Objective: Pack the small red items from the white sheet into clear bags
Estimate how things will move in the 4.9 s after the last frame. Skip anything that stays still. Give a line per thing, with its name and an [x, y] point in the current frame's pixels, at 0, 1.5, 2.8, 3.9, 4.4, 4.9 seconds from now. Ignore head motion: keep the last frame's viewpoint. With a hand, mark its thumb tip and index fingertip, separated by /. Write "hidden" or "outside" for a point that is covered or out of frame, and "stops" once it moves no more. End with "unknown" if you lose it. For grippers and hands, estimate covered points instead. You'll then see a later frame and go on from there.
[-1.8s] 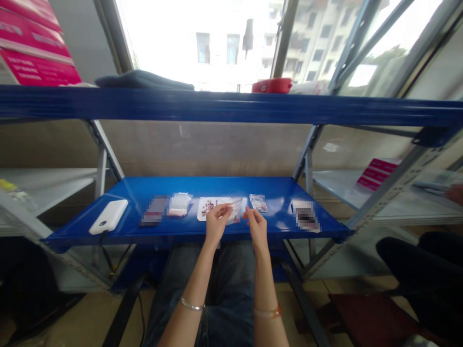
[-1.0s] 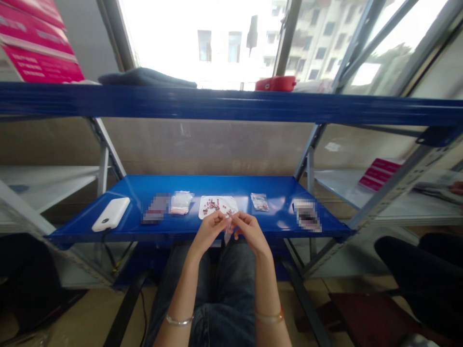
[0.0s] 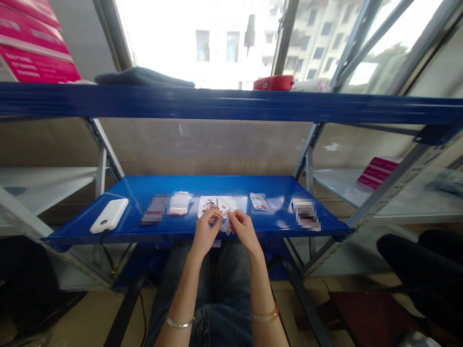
clear zip bag: [226, 224] [222, 212] [221, 214] [250, 216] [245, 218] [232, 224]
bunch of small red items: hidden [214, 218] [210, 231] hidden [216, 207] hidden
left hand: [223, 218]/[224, 218] [200, 213]/[209, 210] [209, 221]/[210, 219] [217, 201]/[217, 205] [209, 194]/[212, 200] [229, 219]/[227, 225]
right hand: [228, 213]/[231, 222] [217, 215]/[224, 207] [213, 214]/[221, 208] [245, 211]/[244, 211] [242, 209]/[242, 214] [234, 207]/[234, 211]

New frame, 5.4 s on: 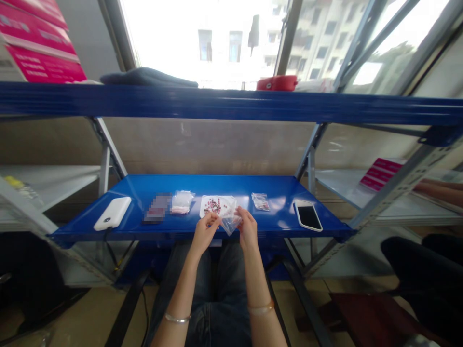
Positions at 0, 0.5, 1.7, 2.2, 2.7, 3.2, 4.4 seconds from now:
clear zip bag: [230, 221] [231, 220] [223, 202] stops
left hand: [221, 218]/[220, 221] [221, 218]/[220, 219] [212, 212]/[211, 212] [210, 211]/[209, 212] [212, 212]/[210, 213] [214, 213]/[213, 213] [217, 216]/[218, 218]
right hand: [239, 208]/[237, 210] [243, 207]/[239, 209] [228, 213]/[227, 216] [228, 213]/[226, 217] [228, 213]/[228, 215] [226, 213]/[226, 217] [223, 217]/[221, 217]

